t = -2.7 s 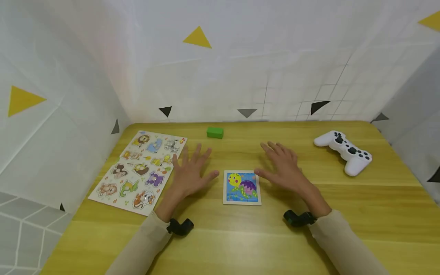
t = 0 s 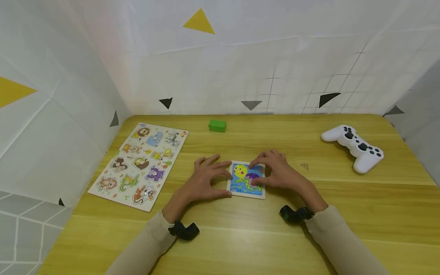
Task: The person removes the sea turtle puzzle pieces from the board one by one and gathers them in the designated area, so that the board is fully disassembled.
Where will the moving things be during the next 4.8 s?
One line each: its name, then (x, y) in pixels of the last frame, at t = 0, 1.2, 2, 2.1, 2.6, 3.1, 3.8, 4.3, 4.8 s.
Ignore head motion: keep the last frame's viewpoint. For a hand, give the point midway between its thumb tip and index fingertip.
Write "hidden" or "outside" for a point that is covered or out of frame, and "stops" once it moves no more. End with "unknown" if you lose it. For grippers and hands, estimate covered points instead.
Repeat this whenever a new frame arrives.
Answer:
blue and yellow turtle face puzzle piece: (238, 168) (238, 168) (238, 168) (238, 168) (237, 169) (237, 168) (238, 167) (246, 156) (249, 147)
right hand: (254, 176) (242, 169) (243, 169) (243, 169) (243, 169) (242, 169) (242, 165) (251, 152) (254, 143)

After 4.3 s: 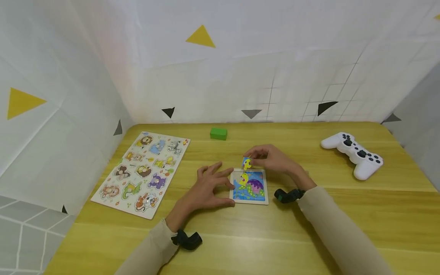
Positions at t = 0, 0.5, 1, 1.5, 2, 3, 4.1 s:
blue and yellow turtle face puzzle piece: (247, 163) (249, 154) (249, 153) (247, 150) (243, 145) (241, 139) (242, 140)
right hand: (251, 160) (254, 150) (253, 154) (252, 151) (248, 144) (247, 137) (254, 168)

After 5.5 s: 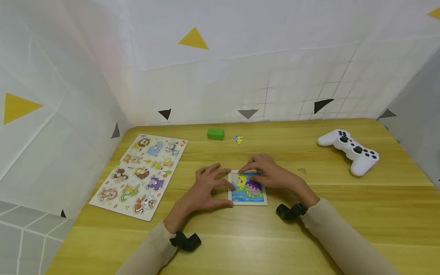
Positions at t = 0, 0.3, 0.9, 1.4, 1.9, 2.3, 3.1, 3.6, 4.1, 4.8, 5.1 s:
yellow and blue edge puzzle piece: (246, 177) (246, 177) (246, 177) (246, 177) (246, 177) (245, 177) (245, 176) (245, 177) (245, 177) (247, 171) (254, 159)
right hand: (250, 176) (249, 177) (248, 177) (248, 178) (247, 179) (248, 177) (248, 176) (250, 176) (248, 175) (253, 168) (260, 157)

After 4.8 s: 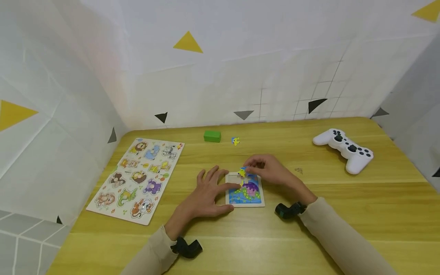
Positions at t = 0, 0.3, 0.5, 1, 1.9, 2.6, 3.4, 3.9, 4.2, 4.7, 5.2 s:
yellow and blue edge puzzle piece: (243, 172) (250, 160) (252, 152) (251, 144) (251, 142) stops
right hand: (250, 169) (257, 158) (259, 150) (257, 140) (256, 142) (255, 138) (257, 142) (258, 165) (255, 181) (254, 185) (255, 185)

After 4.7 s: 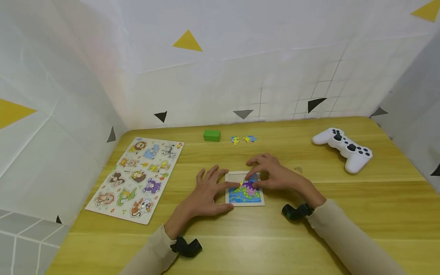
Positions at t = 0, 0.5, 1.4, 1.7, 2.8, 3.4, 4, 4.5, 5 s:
blue and purple corner puzzle piece: (253, 179) (253, 179) (253, 179) (253, 178) (253, 178) (255, 177) (258, 171) (269, 159) (272, 152)
right hand: (254, 184) (254, 184) (254, 184) (253, 181) (256, 179) (257, 179) (262, 170) (274, 159) (276, 151)

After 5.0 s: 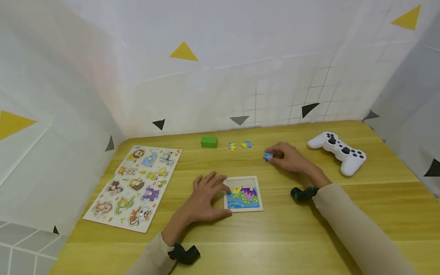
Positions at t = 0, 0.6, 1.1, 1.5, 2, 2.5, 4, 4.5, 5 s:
blue and purple corner puzzle piece: (268, 157) (265, 149) (263, 145) stops
left hand: (235, 203) (235, 203) (235, 203) (235, 203) (236, 203) (236, 202) (234, 193) (235, 193) unknown
right hand: (272, 156) (270, 148) (267, 144) (267, 142) (268, 139) (269, 146) (240, 193) stops

